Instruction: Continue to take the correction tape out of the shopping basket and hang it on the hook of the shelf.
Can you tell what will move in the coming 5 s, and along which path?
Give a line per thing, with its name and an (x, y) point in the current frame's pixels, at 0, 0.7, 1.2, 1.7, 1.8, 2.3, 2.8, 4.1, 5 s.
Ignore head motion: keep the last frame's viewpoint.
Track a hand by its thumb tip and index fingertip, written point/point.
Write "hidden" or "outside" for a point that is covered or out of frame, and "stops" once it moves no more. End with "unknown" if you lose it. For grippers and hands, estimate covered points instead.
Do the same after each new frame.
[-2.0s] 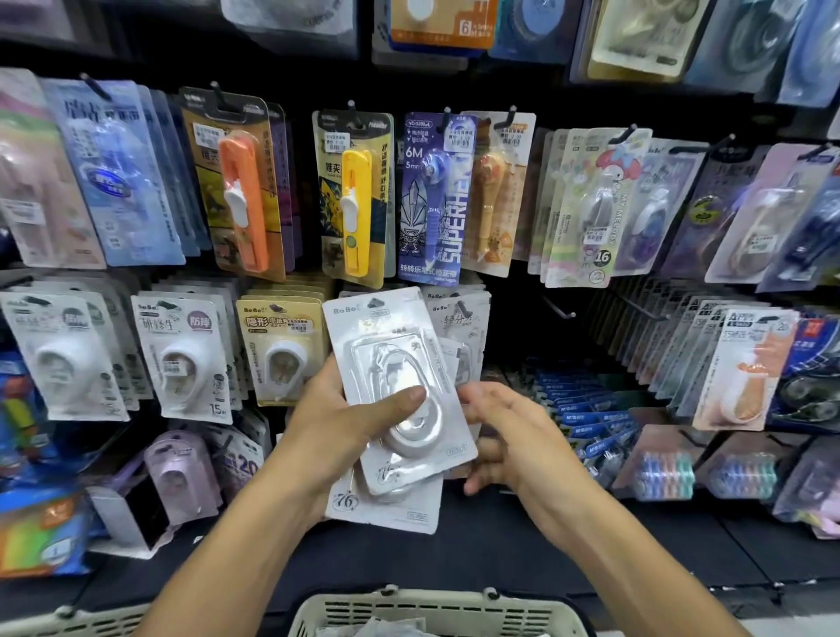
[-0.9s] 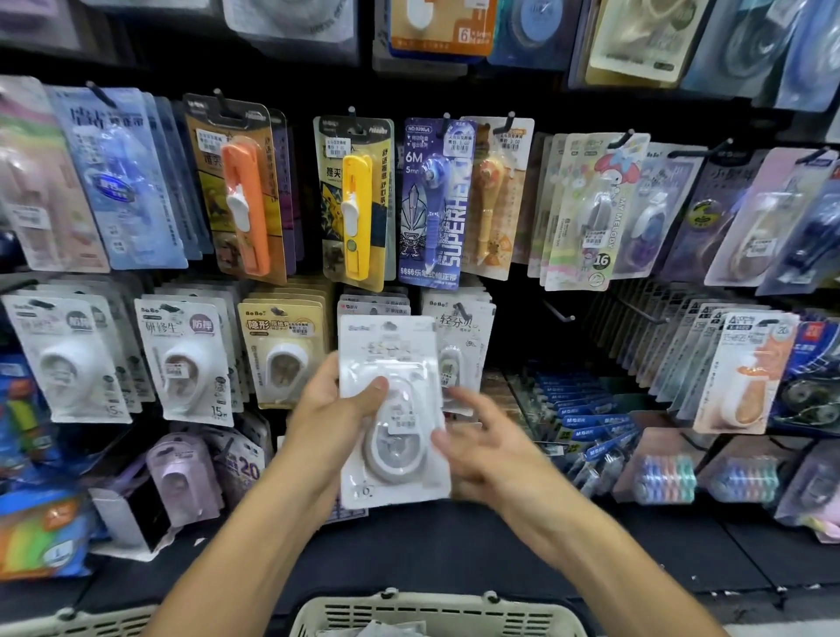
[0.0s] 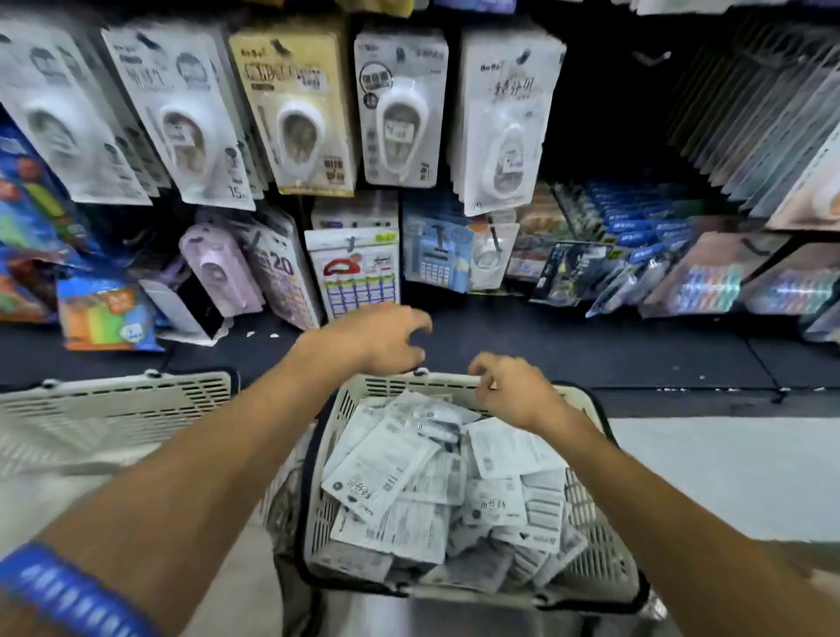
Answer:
white correction tape pack: hidden hidden hidden (451, 301) (481, 247) (534, 127) (521, 144) hidden hidden
white correction tape pack: hidden hidden hidden (373, 295) (403, 287) (383, 183) (404, 178) (444, 191) (551, 179)
white correction tape pack: hidden hidden hidden (448, 182) (449, 135) outside outside (603, 127) (675, 140)
left hand: (423, 351)/(430, 330) (341, 489)/(389, 441) (384, 433)/(382, 427) (429, 215)/(435, 231) (442, 234)/(451, 225) (411, 114)/(393, 80) (422, 105)/(413, 70) (477, 127)/(471, 107) (589, 113)/(584, 88)
right hand: (481, 390)/(472, 377) (460, 535)/(425, 473) (453, 505)/(431, 462) (450, 319)/(446, 290) (476, 259)/(463, 250) (542, 120)/(537, 117) (530, 134)/(533, 138) (635, 137)/(622, 135) (722, 128)/(700, 130)

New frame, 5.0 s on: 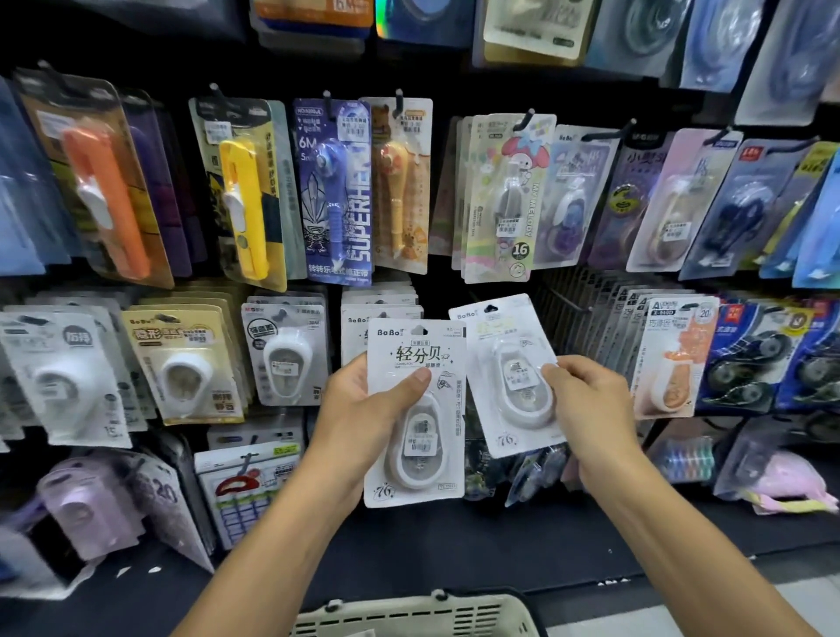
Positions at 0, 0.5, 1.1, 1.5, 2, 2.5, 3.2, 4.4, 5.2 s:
white correction tape pack: (415, 412) (422, 401) (501, 376) (471, 348) (455, 383) (455, 383) (455, 383) hidden hidden
white correction tape pack: (512, 374) (478, 343) (478, 343) hidden hidden hidden hidden hidden hidden
white correction tape pack: hidden hidden hidden hidden hidden hidden hidden (525, 381) (449, 300)
white correction tape pack: hidden hidden hidden hidden hidden hidden hidden (383, 329) (477, 355)
white correction tape pack: hidden hidden hidden hidden hidden hidden hidden (357, 398) (424, 434)
white correction tape pack: hidden hidden hidden hidden hidden hidden hidden (357, 502) (346, 469)
left hand: (425, 372)/(420, 352) (428, 352)/(423, 335) (404, 391)/(388, 324) (410, 398)/(395, 336) outside outside outside (344, 428)/(341, 394) (399, 452)/(406, 411)
right hand: (544, 365)/(527, 368) (490, 366)/(500, 357) (527, 360)/(537, 355) (498, 384)/(523, 367) outside outside outside (526, 400)/(524, 390) (469, 386)/(469, 401)

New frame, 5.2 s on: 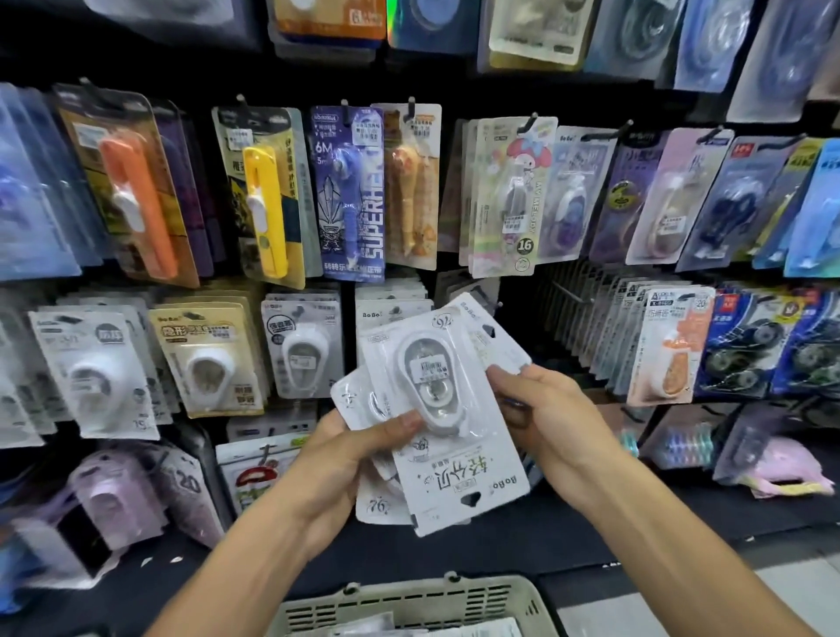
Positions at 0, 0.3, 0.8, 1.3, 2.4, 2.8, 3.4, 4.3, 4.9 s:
beige shopping basket: (413, 609) (413, 609) (413, 609) (413, 609) (413, 609) (413, 609) outside stops
white correction tape pack: (488, 344) (526, 331) (511, 359) (464, 320) hidden hidden hidden hidden hidden
white correction tape pack: (441, 418) (430, 431) (386, 397) (399, 418) (502, 362) hidden hidden hidden hidden
white correction tape pack: (367, 453) (359, 440) (310, 404) (351, 367) (398, 380) (494, 362) (483, 319) stops
left hand: (420, 433)/(422, 398) (401, 436)/(400, 398) (351, 401)/(351, 367) (383, 410)/(369, 377) (401, 383)/(381, 346) (417, 360)/(415, 332) (371, 618)/(376, 591) outside outside/(348, 624)
right hand: (481, 373)/(482, 387) (572, 318)/(556, 331) (531, 312)/(542, 341) (446, 332)/(459, 299) (530, 382)/(555, 373) (508, 383)/(500, 380) (466, 616)/(466, 589) outside outside

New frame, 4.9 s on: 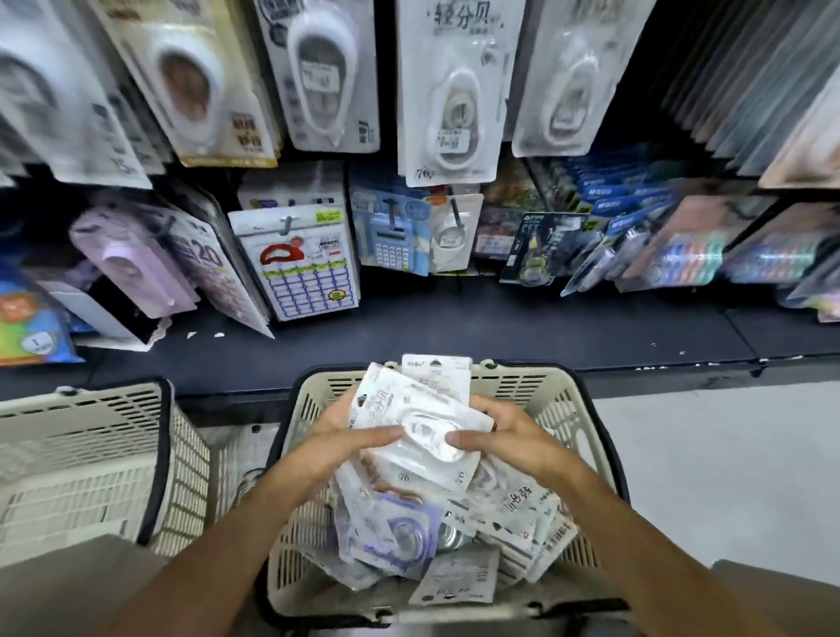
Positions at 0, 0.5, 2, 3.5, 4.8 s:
white correction tape pack: (420, 427) (401, 259) (614, 162) hidden hidden
white correction tape pack: hidden (460, 431) (428, 91) (630, 104) (574, 36)
white correction tape pack: (437, 374) (411, 344) (484, 200) (451, 68) (669, 63)
left hand: (406, 434)/(389, 391) (422, 264)/(398, 250) (500, 1)/(463, 37) (482, 56)/(461, 58) (456, 157)/(460, 39)
right hand: (446, 440)/(439, 408) (468, 383)/(447, 294) (660, 123)/(644, 101) (682, 101)/(648, 107) (671, 98)/(686, 55)

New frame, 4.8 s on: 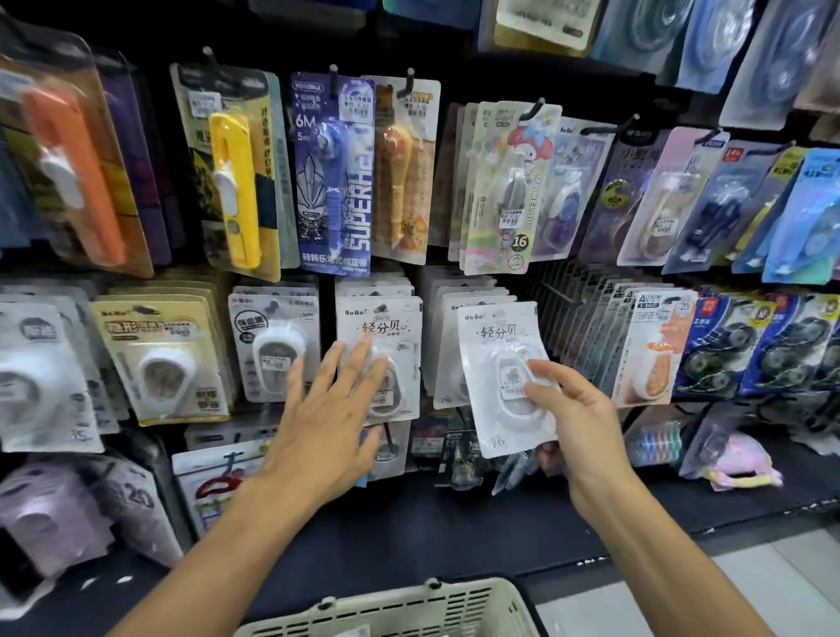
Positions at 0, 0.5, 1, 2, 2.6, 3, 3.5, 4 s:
white correction tape pack: (508, 378) (465, 337) (467, 356) stops
left hand: (380, 416)/(379, 341) (372, 432)/(380, 356) outside outside outside outside outside outside
right hand: (521, 383)/(521, 361) (485, 378)/(513, 343) outside outside outside outside outside outside

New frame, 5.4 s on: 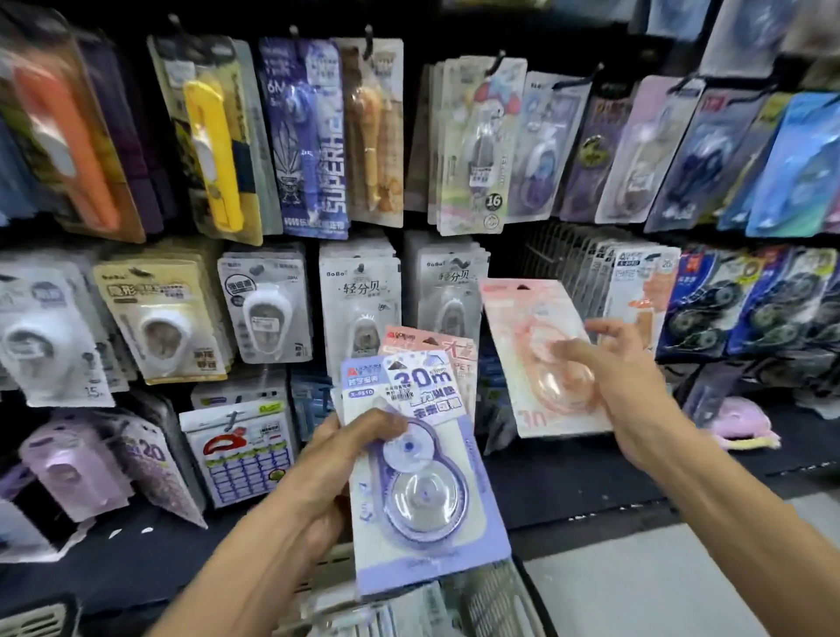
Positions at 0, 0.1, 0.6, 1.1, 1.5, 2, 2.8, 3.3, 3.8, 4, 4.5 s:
white correction tape pack: hidden hidden hidden (425, 473) (426, 473) (433, 421) (434, 376) (456, 315) (419, 306) (419, 306) hidden
white correction tape pack: hidden hidden hidden hidden hidden hidden (371, 338) (370, 351) (474, 325) (468, 316) (438, 288)
pink correction tape pack: (546, 357) (579, 328) (555, 321) (526, 295) (505, 276) hidden hidden hidden hidden hidden hidden
purple correction tape pack: (420, 470) (414, 437) (432, 421) (511, 317) (567, 320) (512, 277) stops
pink correction tape pack: (444, 352) (448, 319) (455, 300) (404, 361) (412, 367) (478, 327) (528, 282) stops
left hand: (409, 449)/(405, 412) (401, 407)/(408, 374) (420, 381)/(416, 353) (405, 354)/(400, 338) (419, 363)/(408, 341) (432, 361)/(425, 336) (420, 345)/(402, 322) (357, 330)/(352, 305) (377, 336)/(364, 288) (383, 377)/(371, 311) (346, 390)/(347, 331)
right hand: (548, 343)/(576, 323) (583, 320)/(605, 303) (551, 309)/(557, 306) (533, 315)/(530, 321) (585, 318)/(591, 324) (502, 345)/(508, 346) (449, 372)/(456, 363) (470, 326)/(504, 318) (478, 326)/(487, 307) (474, 312)/(480, 313) (437, 292)/(460, 315)

